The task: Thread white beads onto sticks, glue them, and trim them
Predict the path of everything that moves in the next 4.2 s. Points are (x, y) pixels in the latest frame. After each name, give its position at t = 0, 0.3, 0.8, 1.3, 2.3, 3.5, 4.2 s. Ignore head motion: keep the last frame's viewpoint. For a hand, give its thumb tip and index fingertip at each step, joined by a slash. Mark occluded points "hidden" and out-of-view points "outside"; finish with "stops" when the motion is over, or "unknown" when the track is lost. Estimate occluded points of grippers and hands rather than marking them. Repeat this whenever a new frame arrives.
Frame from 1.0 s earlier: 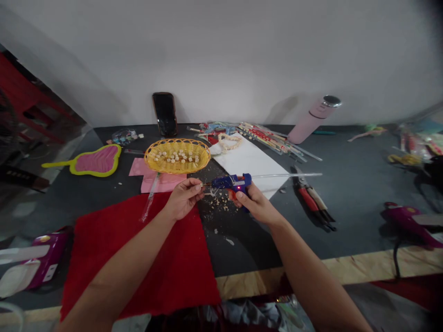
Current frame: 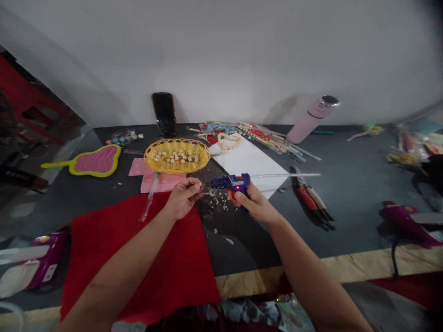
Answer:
blue hot glue gun: (235, 184) (236, 185) (261, 169) stops
thin wooden stick: (207, 194) (207, 194) (207, 194) (209, 194) (213, 202) hidden (208, 193)
white bead: (201, 185) (202, 185) (202, 188) (203, 189) (216, 200) (216, 200) (216, 204)
left hand: (200, 186)/(198, 184) (202, 187)/(200, 185) (202, 187)/(199, 185) (202, 188)/(201, 186) (214, 200)/(211, 197) (216, 203)/(212, 202) (216, 205)/(216, 189)
right hand: (237, 193)/(233, 192) (238, 192)/(233, 190) (258, 173)/(259, 175) (249, 181)/(243, 180) (222, 200)/(218, 201) (222, 204)/(218, 206) (219, 208)/(214, 203)

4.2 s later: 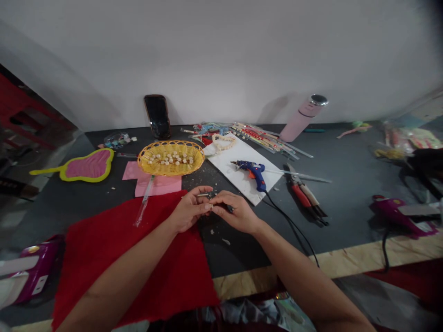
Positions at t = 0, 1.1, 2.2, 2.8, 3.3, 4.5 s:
blue hot glue gun: (254, 171) (254, 171) (256, 169) (252, 161) (231, 183) (225, 188)
white bead: (211, 206) (211, 200) (201, 195) (197, 189) (192, 184) (194, 186)
left hand: (211, 206)/(211, 190) (212, 202)/(211, 202) (201, 198)/(200, 198) (197, 192)/(196, 193) (192, 186)/(192, 188) (194, 187)/(191, 192)
right hand: (214, 209)/(210, 204) (218, 204)/(213, 200) (257, 176)/(262, 174) (261, 173)/(258, 169) (231, 193)/(228, 191) (227, 199)/(225, 196)

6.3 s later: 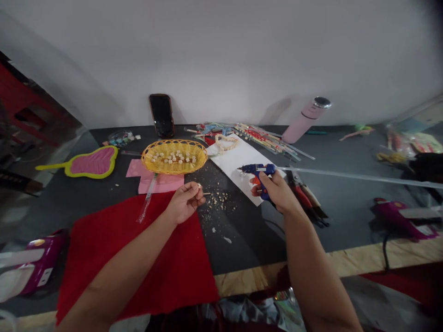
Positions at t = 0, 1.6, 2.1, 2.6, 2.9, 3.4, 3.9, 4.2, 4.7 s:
thin wooden stick: (206, 194) (206, 195) (207, 193) (191, 194) stops
white bead: (199, 186) (200, 187) (202, 187) (215, 200) stops
left hand: (198, 186)/(197, 191) (200, 188)/(197, 191) (202, 190)/(198, 193) (212, 199)/(210, 202) (214, 201)/(211, 203) (213, 200)/(210, 204) (214, 201)/(210, 203) (214, 201)/(210, 204) (214, 202)/(209, 207)

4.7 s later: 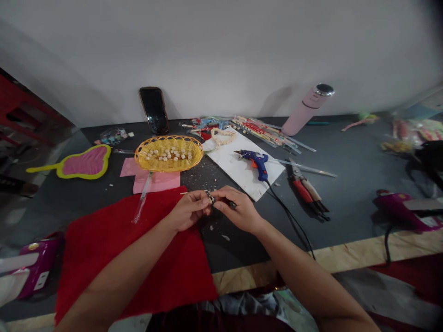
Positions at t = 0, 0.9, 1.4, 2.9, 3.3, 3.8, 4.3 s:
blue hot glue gun: (257, 160) (257, 160) (257, 160) (257, 160) (257, 159) (253, 159) (225, 179)
thin wooden stick: (187, 193) (194, 192) (193, 192) (201, 192) stops
white bead: (213, 200) (210, 207) (211, 204) (194, 185) stops
left hand: (209, 201)/(205, 206) (212, 206)/(206, 208) (211, 203)/(207, 206) (193, 186)/(192, 188) (194, 185)/(193, 188) (194, 186)/(194, 188) (192, 183)/(190, 187)
right hand: (216, 204)/(210, 196) (214, 207)/(208, 205) (215, 206)/(209, 203) (262, 167)/(268, 166) (259, 167)/(264, 172) (256, 172)/(251, 169) (234, 196)/(226, 197)

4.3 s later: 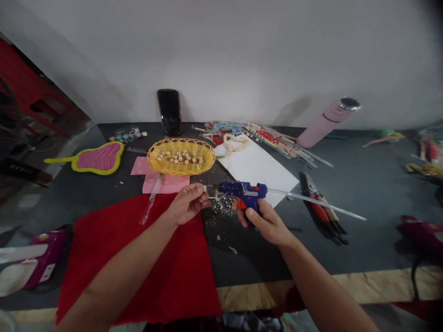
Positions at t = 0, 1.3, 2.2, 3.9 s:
blue hot glue gun: (247, 193) (244, 195) (244, 195) (268, 171)
right hand: (248, 208)/(238, 208) (245, 209)/(238, 212) (245, 210)/(238, 211) (242, 188)/(232, 184)

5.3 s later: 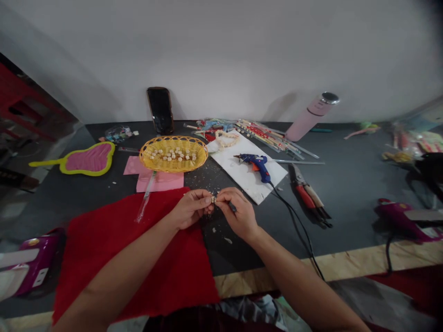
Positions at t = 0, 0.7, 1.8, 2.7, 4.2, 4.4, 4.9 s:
blue hot glue gun: (257, 163) (257, 163) (257, 163) (257, 163) (257, 160) (269, 154) (255, 171)
thin wooden stick: (188, 194) (187, 194) (189, 194) (188, 194) (206, 194) stops
white bead: (213, 199) (214, 199) (213, 203) (215, 201) (201, 187) stops
left hand: (212, 199)/(211, 201) (212, 199)/(210, 202) (213, 202)/(209, 206) (215, 201)/(213, 203) (200, 189)/(201, 189) stops
right hand: (220, 201)/(217, 203) (221, 203)/(216, 203) (216, 208)/(213, 201) (219, 204)/(215, 201) (260, 165)/(264, 171) (270, 159)/(267, 164) (252, 189)/(246, 184)

